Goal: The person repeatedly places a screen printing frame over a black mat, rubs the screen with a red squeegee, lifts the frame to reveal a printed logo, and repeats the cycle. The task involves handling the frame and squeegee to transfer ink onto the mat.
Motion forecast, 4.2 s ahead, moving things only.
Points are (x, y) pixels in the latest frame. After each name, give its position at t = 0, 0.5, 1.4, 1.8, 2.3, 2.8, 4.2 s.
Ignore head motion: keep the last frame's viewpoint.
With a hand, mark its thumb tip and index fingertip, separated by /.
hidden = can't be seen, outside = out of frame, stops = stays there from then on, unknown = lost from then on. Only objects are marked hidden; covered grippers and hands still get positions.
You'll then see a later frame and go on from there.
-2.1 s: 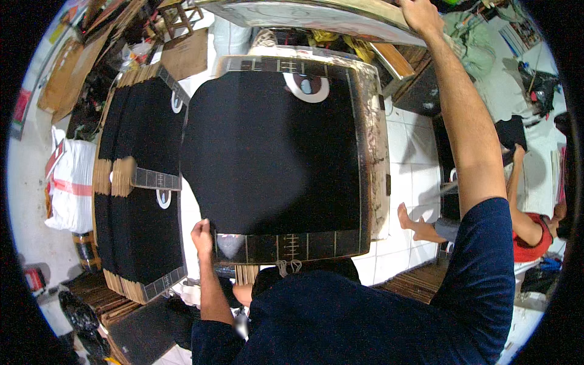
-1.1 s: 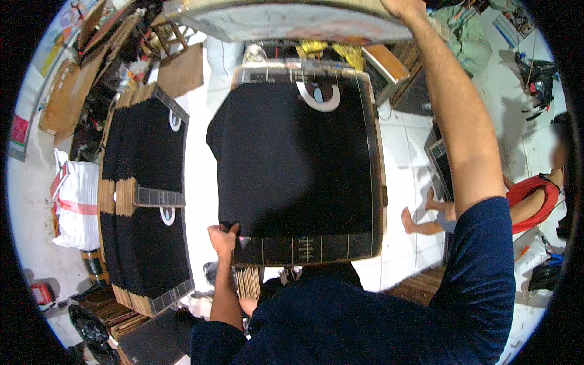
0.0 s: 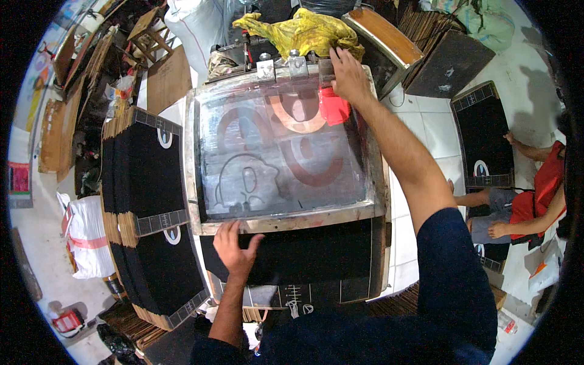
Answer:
wooden screen printing frame: (285, 153) (286, 151) (284, 150) (283, 152) (283, 150) (278, 150) (246, 29)
small squeegee with red ink: (327, 71) (315, 68) (317, 106) (313, 81) (322, 109) (323, 93) hidden
board with black printed fabric: (294, 251) (294, 251) (294, 251) (294, 251) (294, 251) (294, 251) (318, 174)
left hand: (258, 235)/(239, 228) (265, 236)/(247, 218) (261, 235)/(250, 218) (261, 233)/(250, 218) (259, 232)/(250, 218) (257, 235)/(248, 220) (242, 277)/(240, 276)
right hand: (335, 76)/(332, 52) (338, 79)/(333, 69) (353, 113)/(346, 103) (346, 87)/(339, 76) (352, 117)/(344, 105) (345, 98)/(338, 84) outside

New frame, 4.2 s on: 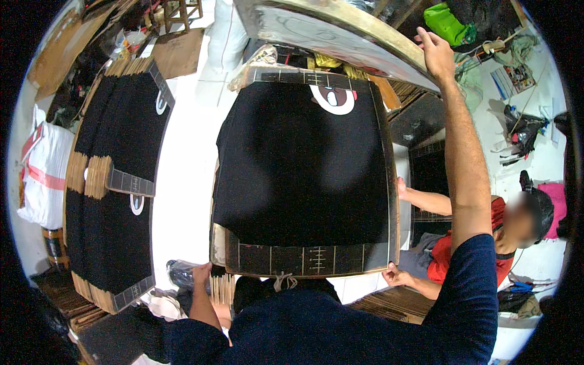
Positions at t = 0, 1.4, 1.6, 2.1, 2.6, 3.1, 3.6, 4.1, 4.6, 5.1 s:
wooden screen printing frame: (342, 38) (349, 38) (351, 39) (337, 36) (348, 32) (343, 26) (335, 102) (300, 139) (294, 141) (295, 141)
small squeegee with red ink: hidden hidden hidden hidden hidden hidden (384, 77) (349, 94) stops
board with black printed fabric: (306, 172) hidden hidden (440, 224) stops
board with black printed fabric: hidden (84, 188) (110, 181) (259, 176) (289, 180) (289, 179) (306, 210) stops
right hand: (418, 30)/(418, 38) (413, 31)/(412, 38) (412, 34)/(412, 41) (411, 32)/(411, 34) (416, 20)/(415, 25) (418, 12)/(417, 18) (376, 118)/(378, 118) (349, 108)/(354, 96) (347, 107)/(344, 98) (350, 106)/(347, 96)

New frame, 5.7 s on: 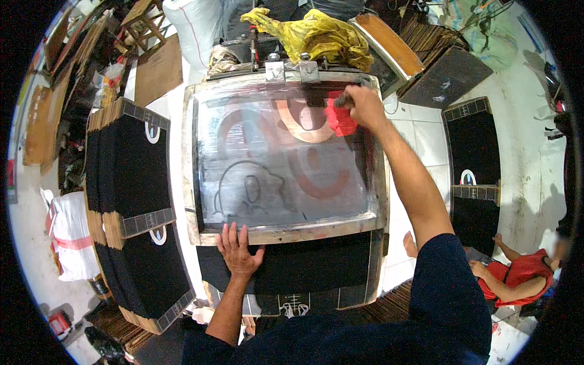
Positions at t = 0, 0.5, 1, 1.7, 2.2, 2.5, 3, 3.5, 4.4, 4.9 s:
wooden screen printing frame: (287, 158) (284, 158) (284, 159) (284, 158) (282, 157) (271, 176) (260, 30) (277, 11) outside outside
small squeegee with red ink: (344, 100) (346, 114) (346, 122) (348, 101) (355, 92) stops
board with black printed fabric: (294, 266) (294, 266) (294, 266) (294, 266) (294, 266) (294, 266) (298, 184) (305, 186) hidden hidden
board with black printed fabric: hidden hidden hidden hidden hidden hidden hidden hidden (115, 349) (174, 344)
left hand: (261, 244)/(243, 226) (258, 241)/(246, 227) (259, 241)/(246, 227) (251, 245)/(244, 230) (252, 244)/(244, 229) (252, 256)/(214, 222) (221, 268)/(221, 271) (238, 286)/(232, 281) unknown
right hand: (353, 107)/(348, 97) (356, 115)/(350, 105) (356, 121)/(350, 111) (348, 107)/(346, 89) (352, 142)/(360, 129) (350, 207)/(366, 195) outside outside outside outside

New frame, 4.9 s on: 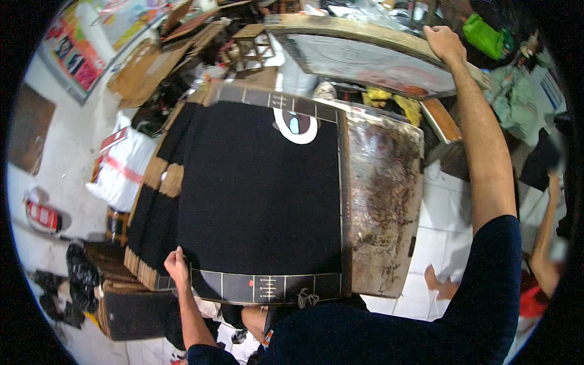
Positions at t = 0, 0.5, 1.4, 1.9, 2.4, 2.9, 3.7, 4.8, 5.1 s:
wooden screen printing frame: (370, 55) (365, 62) (364, 60) (359, 68) (377, 83) (352, 165) stops
small squeegee with red ink: (406, 112) (406, 112) (406, 112) (406, 112) (406, 112) (406, 112) (398, 125) (399, 141) (399, 132)
board with black printed fabric: (263, 193) (335, 200) (343, 201) (345, 201) (351, 215) stops
left hand: (178, 248)/(183, 259) (260, 230)/(253, 238) (266, 239)/(250, 240) (268, 237)/(248, 230) (278, 210)/(258, 199) (285, 192)/(293, 203) (313, 224)/(306, 201) stops
right hand: (426, 28)/(433, 31) (431, 42)/(437, 45) (427, 25)/(436, 34) (427, 22)/(441, 32) (426, 66)/(431, 71) (390, 171)/(398, 158) (400, 134)/(400, 126) (403, 148)/(401, 140) (404, 139)/(401, 130)

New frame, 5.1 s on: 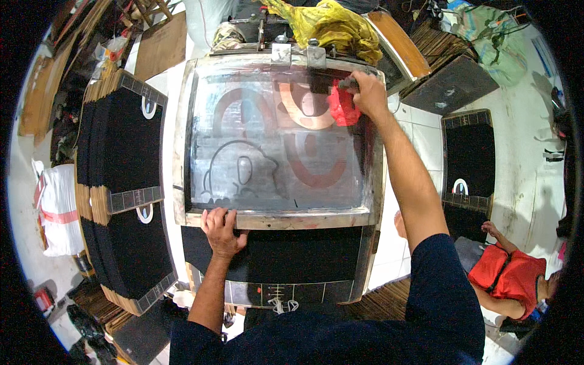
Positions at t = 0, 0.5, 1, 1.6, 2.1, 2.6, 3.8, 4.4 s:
wooden screen printing frame: (280, 141) (281, 141) (279, 143) (297, 157) (299, 13) (344, 2) outside (256, 21)
small squeegee with red ink: (349, 85) (355, 100) (348, 70) (385, 69) stops
board with black printed fabric: (278, 255) (278, 255) (278, 255) (278, 255) (296, 170) (312, 168) hidden (456, 237)
board with black printed fabric: hidden hidden hidden hidden hidden hidden (143, 237) (270, 192)
left hand: (245, 227)/(233, 211) (240, 228)/(232, 212) (240, 232)/(232, 214) (188, 217)/(139, 190) (209, 265)/(212, 268) (216, 278)/(214, 275) (123, 326)/(132, 329) (195, 254)/(195, 256)
right hand: (356, 91)/(352, 78) (362, 105)/(357, 92) (348, 76)/(347, 58) (417, 157)/(434, 138) unknown

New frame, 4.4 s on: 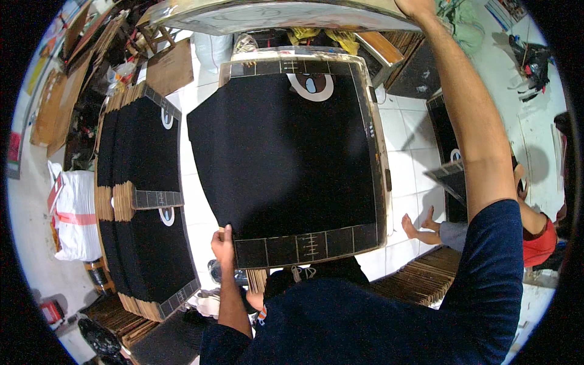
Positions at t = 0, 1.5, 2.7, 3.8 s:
wooden screen printing frame: (287, 14) (305, 110) (298, 117) (300, 112)
small squeegee with red ink: (358, 24) (358, 24) (345, 77) (343, 73)
board with black printed fabric: (294, 160) (312, 206) stops
left hand: (228, 227)/(226, 233) (218, 157)/(232, 158) (291, 187)/(274, 166) (285, 178)/(279, 162)
right hand: outside (349, 131)/(352, 120) (348, 84)/(342, 75) (344, 80)/(341, 67)

